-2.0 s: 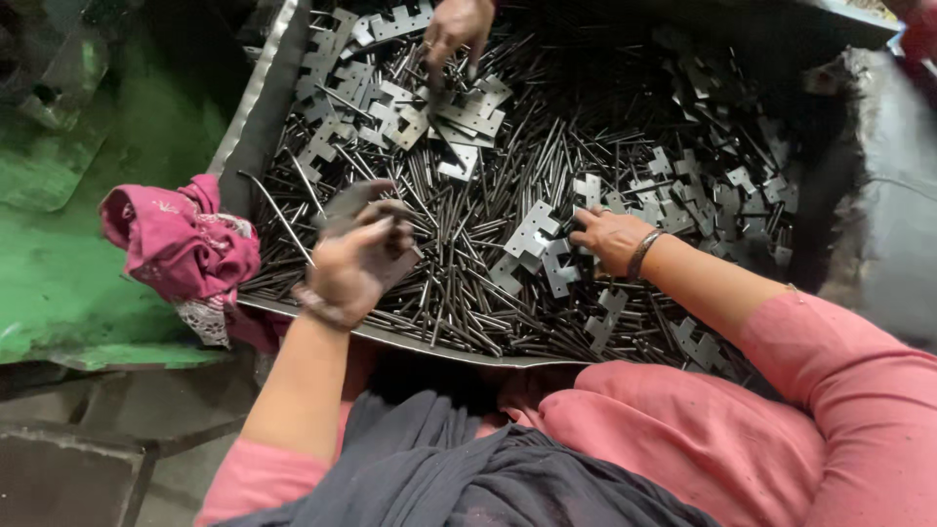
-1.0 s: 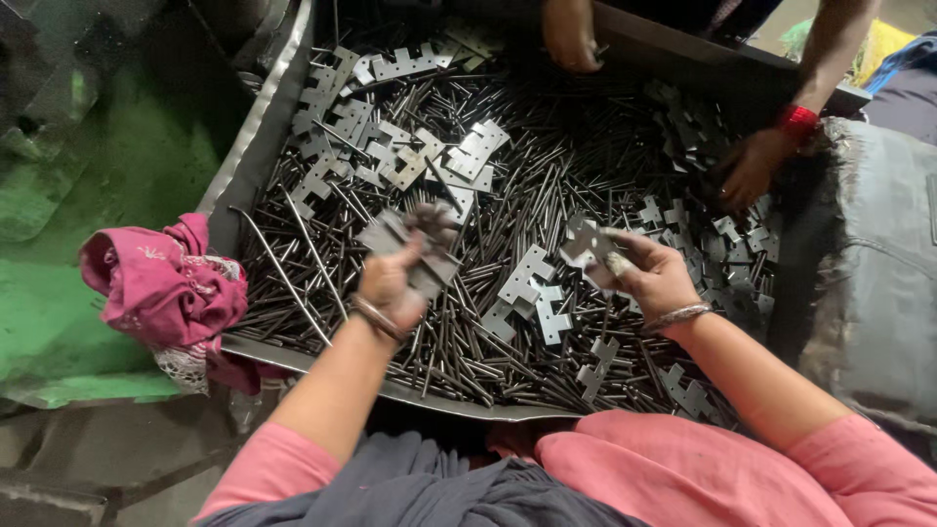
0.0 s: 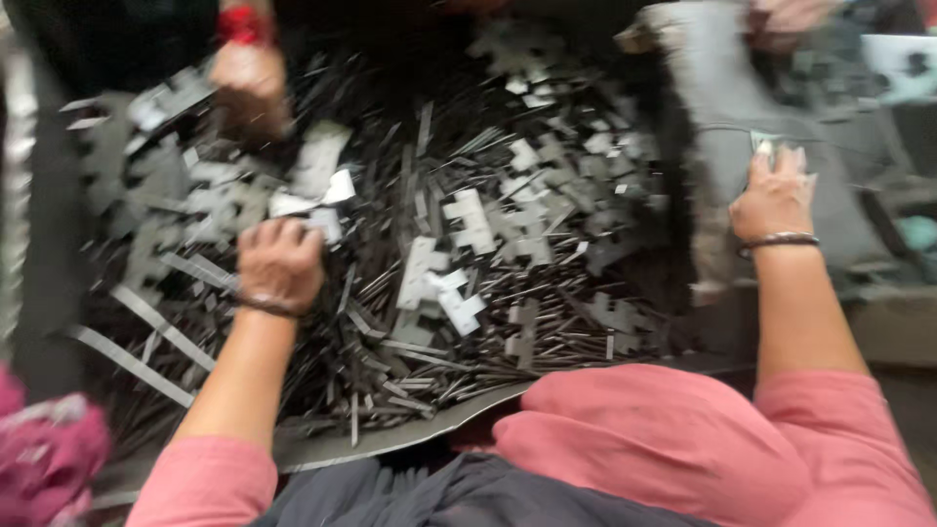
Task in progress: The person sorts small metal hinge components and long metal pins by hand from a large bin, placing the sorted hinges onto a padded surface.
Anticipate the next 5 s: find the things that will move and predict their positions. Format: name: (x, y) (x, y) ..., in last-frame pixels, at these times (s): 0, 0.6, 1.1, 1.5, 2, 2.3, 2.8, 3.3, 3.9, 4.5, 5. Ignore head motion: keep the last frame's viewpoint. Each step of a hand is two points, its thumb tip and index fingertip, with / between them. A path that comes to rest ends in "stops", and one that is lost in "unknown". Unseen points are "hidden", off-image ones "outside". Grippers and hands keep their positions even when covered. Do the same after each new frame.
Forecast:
steel hinge leaf: hidden (208, 243) (192, 299) (235, 262) (323, 260) (438, 257) (565, 248) (585, 243) (868, 124) hidden hidden
steel hinge leaf: hidden (462, 206) (542, 226) (513, 243) (492, 218) (455, 258) hidden hidden hidden hidden hidden
steel hinge leaf: hidden hidden hidden hidden hidden hidden hidden hidden hidden (319, 308) (308, 258)
steel hinge leaf: hidden hidden hidden hidden hidden hidden hidden hidden hidden (474, 216) (530, 208)
left hand: (312, 244)/(316, 238) (212, 287)/(198, 255) (178, 329)/(221, 253) (275, 272)/(255, 244) (328, 230)/(350, 234) (446, 249)/(444, 247) (348, 205)/(302, 119) (281, 175)/(281, 142) (322, 366)/(312, 319) (320, 329)/(311, 305) (323, 267)/(308, 259)
right hand: (731, 191)/(745, 145) (495, 244)/(458, 212) (568, 231)/(552, 230) (535, 255)/(520, 231) (505, 238)/(493, 198) (480, 280)/(461, 234) (584, 243)/(552, 212) (606, 241)/(576, 210) (771, 148)/(786, 128) (481, 235)/(474, 201) (529, 199)/(504, 178)

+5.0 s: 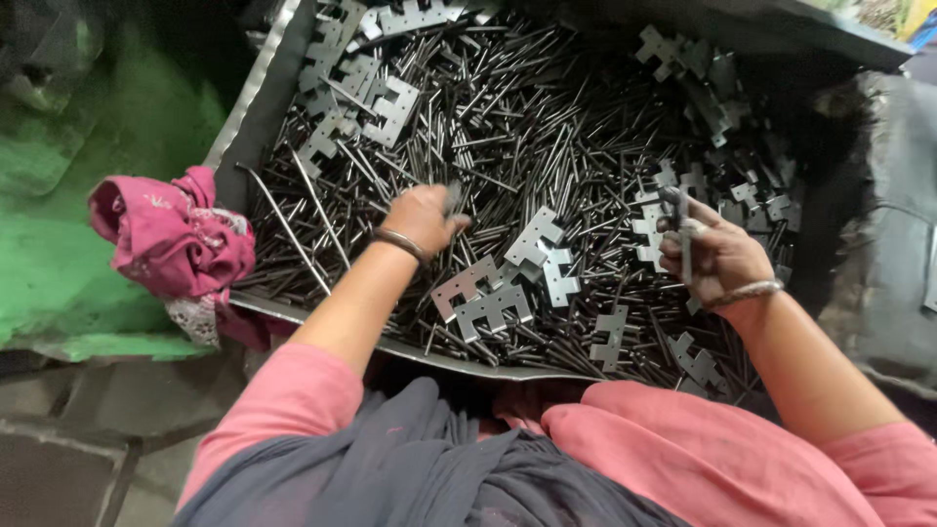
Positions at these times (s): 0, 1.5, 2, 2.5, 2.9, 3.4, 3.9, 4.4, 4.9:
steel hinge leaf: (452, 201) (628, 212) outside hidden hidden hidden hidden hidden hidden
steel hinge leaf: (466, 285) (466, 285) (445, 267) (401, 181) (454, 234) (458, 261) (430, 211) (618, 211) (832, 244)
steel hinge leaf: (493, 310) (493, 310) (493, 310) (493, 310) (493, 310) (493, 310) (493, 310) (505, 290) (516, 271)
steel hinge leaf: (558, 275) (558, 275) (558, 275) (558, 275) (547, 261) (589, 249) (607, 228) (640, 233) hidden
steel hinge leaf: (679, 231) (634, 226) hidden hidden hidden hidden hidden hidden hidden
left hand: (463, 213)/(450, 202) (438, 287)/(443, 256) (450, 269)/(458, 256) (412, 209)/(411, 161) (447, 241)/(456, 221) (445, 277)/(447, 262) (431, 177)/(446, 179) (548, 285)/(547, 245) (492, 312)/(503, 295)
right hand: (685, 222)/(664, 195) (647, 248)/(636, 209) outside unknown

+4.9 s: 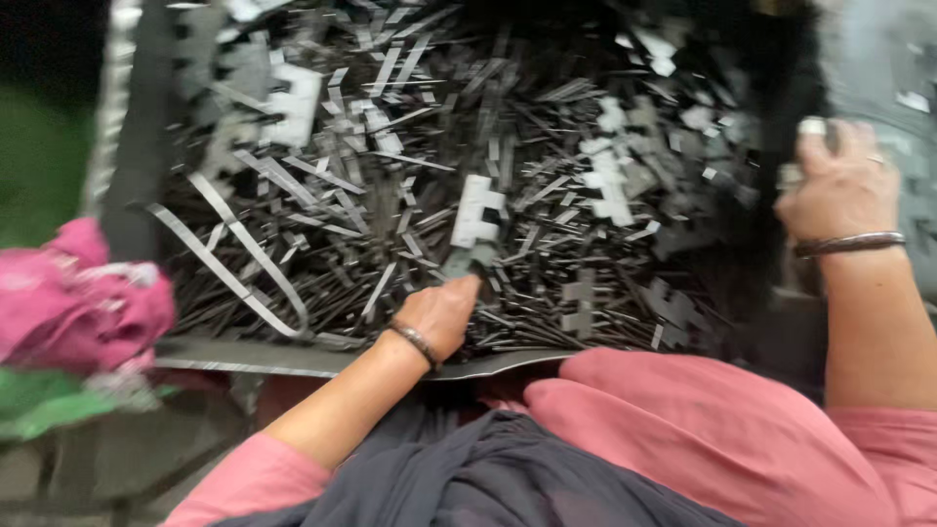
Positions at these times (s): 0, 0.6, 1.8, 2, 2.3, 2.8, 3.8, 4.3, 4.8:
U-shaped metal rod: (237, 261) (237, 261) (237, 261) (237, 261) (250, 241) (355, 227) (392, 113) (259, 63) (407, 155)
steel hinge leaf: (468, 263) (397, 190) (530, 208) (696, 170) outside hidden hidden hidden hidden
steel hinge leaf: (477, 211) (479, 197) (544, 217) (713, 197) outside hidden hidden hidden hidden
left hand: (454, 308)/(463, 288) (399, 201)/(400, 192) (501, 226)/(523, 221) (358, 237)/(314, 210) (305, 272)/(250, 231) (426, 263)/(397, 209) (217, 258)/(163, 199) (239, 259)/(186, 204) (250, 253)/(191, 201)
right hand: (787, 186)/(795, 139) (498, 230)/(486, 226) (563, 241)/(539, 191) (730, 200)/(695, 157) outside (528, 215)/(502, 214) (493, 140)/(469, 62) (368, 80)/(324, 12) (570, 155)/(523, 88)

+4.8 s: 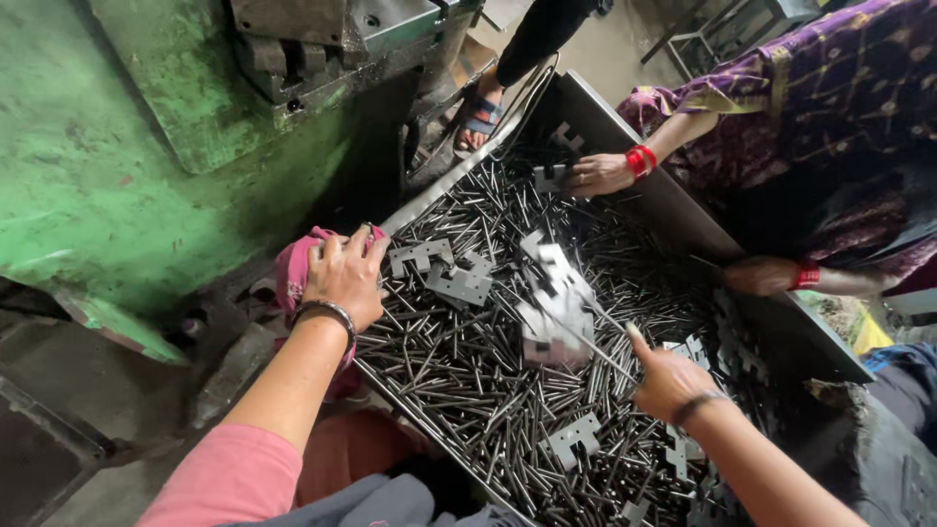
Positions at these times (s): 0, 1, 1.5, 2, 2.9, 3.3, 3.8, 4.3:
U-shaped metal rod: (578, 322) (553, 359) (574, 269) (633, 390) (473, 321) stops
steel hinge leaf: (633, 525) (633, 525) (633, 525) (633, 525) (633, 525) (663, 517) (740, 496) (705, 472)
steel hinge leaf: hidden hidden hidden hidden hidden (523, 421) (551, 375) (527, 392)
left hand: (382, 296)/(384, 239) (361, 291)/(371, 243) (372, 292)/(372, 235) (380, 285)/(365, 227) (519, 436)/(522, 389) (521, 422)/(520, 403) (563, 406)/(591, 344) (526, 410)/(536, 403)
right hand: (645, 389)/(632, 324) (623, 422)/(599, 354) (579, 325)/(608, 279) (667, 459)/(674, 389) (601, 512)/(608, 463) (629, 513)/(631, 497) (701, 513)/(711, 478) (676, 488)/(679, 446)

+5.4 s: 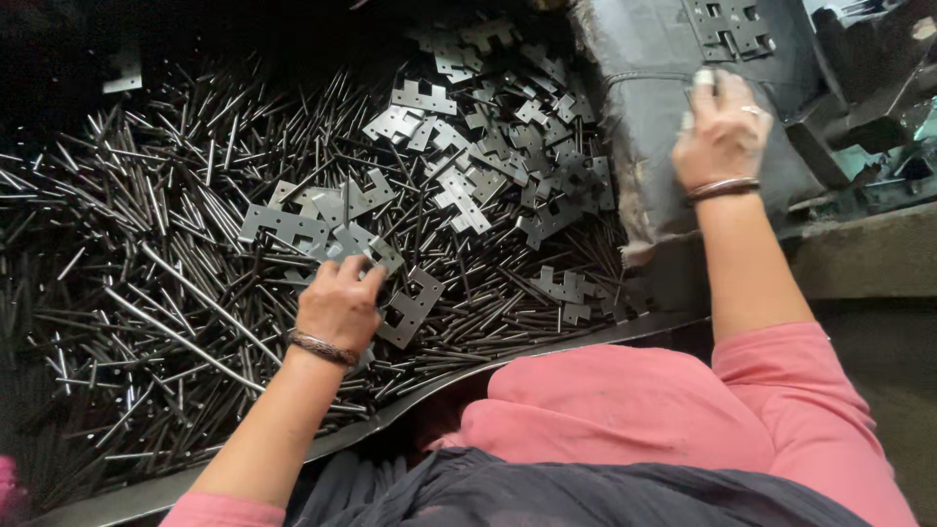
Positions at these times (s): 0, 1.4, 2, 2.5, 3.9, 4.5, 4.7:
steel hinge leaf: (366, 249) (267, 217) (388, 196) (747, 70) hidden hidden hidden
steel hinge leaf: hidden (542, 184) (409, 207) (756, 78) hidden hidden hidden
steel hinge leaf: hidden hidden hidden hidden (368, 272) (750, 5) (748, 3)
steel hinge leaf: hidden hidden hidden hidden (460, 203) (758, 8) (758, 6)
left hand: (364, 299)/(378, 269) (265, 224)/(271, 221) (386, 230)/(406, 204) (431, 292)/(428, 271) (360, 237)/(378, 217) (390, 272)/(387, 256) (383, 262)/(379, 251)
right hand: (687, 122)/(693, 91) (548, 159)/(538, 146) (444, 247)/(393, 197) (737, 108)/(765, 43) (476, 212)/(467, 159) (745, 104)/(764, 51) (687, 111)/(711, 68)

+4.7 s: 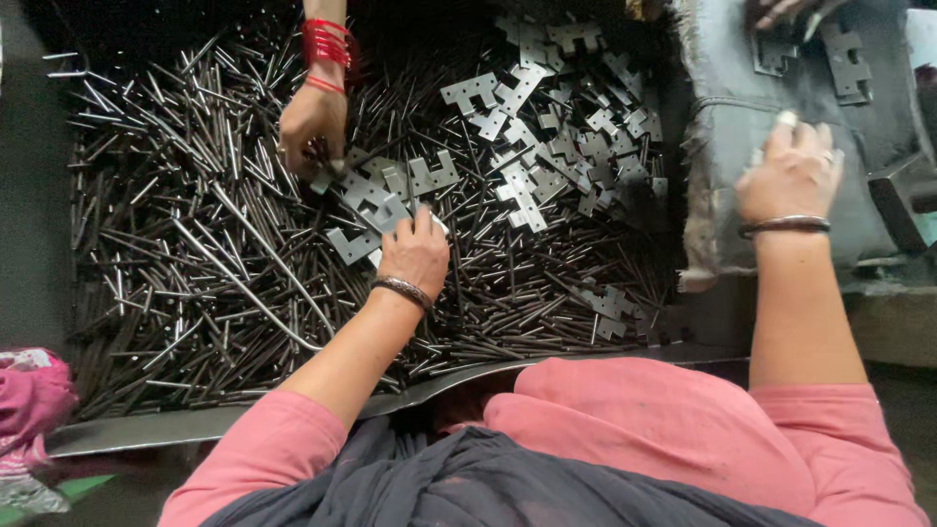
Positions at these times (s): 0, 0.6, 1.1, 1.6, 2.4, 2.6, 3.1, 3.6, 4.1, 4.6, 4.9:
steel hinge leaf: hidden (413, 210) (450, 273) (452, 270) (483, 234) (688, 134) (766, 164) (766, 164) hidden hidden hidden
steel hinge leaf: hidden (528, 213) (548, 208) (547, 210) (504, 249) (693, 149) (787, 155) hidden hidden hidden hidden
steel hinge leaf: hidden hidden hidden hidden hidden (409, 290) (412, 293) (233, 270) (398, 309) (357, 249) (435, 262)
steel hinge leaf: hidden hidden hidden hidden hidden hidden hidden (407, 239) (468, 243) (549, 180) (441, 266)
left hand: (430, 245)/(429, 233) (425, 232)/(425, 212) (441, 260)/(443, 254) (446, 265)/(443, 264) (468, 284)/(450, 251) (401, 328)/(396, 308) (407, 339)/(402, 315) (137, 264)/(222, 238) (381, 303)/(383, 304) (373, 222)/(383, 214) (417, 233)/(455, 237)
right hand: (759, 156)/(794, 118) (526, 216)/(527, 188) (559, 220)/(556, 205) (560, 222)/(554, 208) (527, 247)/(511, 197) (698, 178)/(702, 132) (561, 188)/(531, 168) (433, 271)/(412, 268) (493, 230)/(491, 222) (548, 158)/(538, 145) (452, 284)/(433, 208)

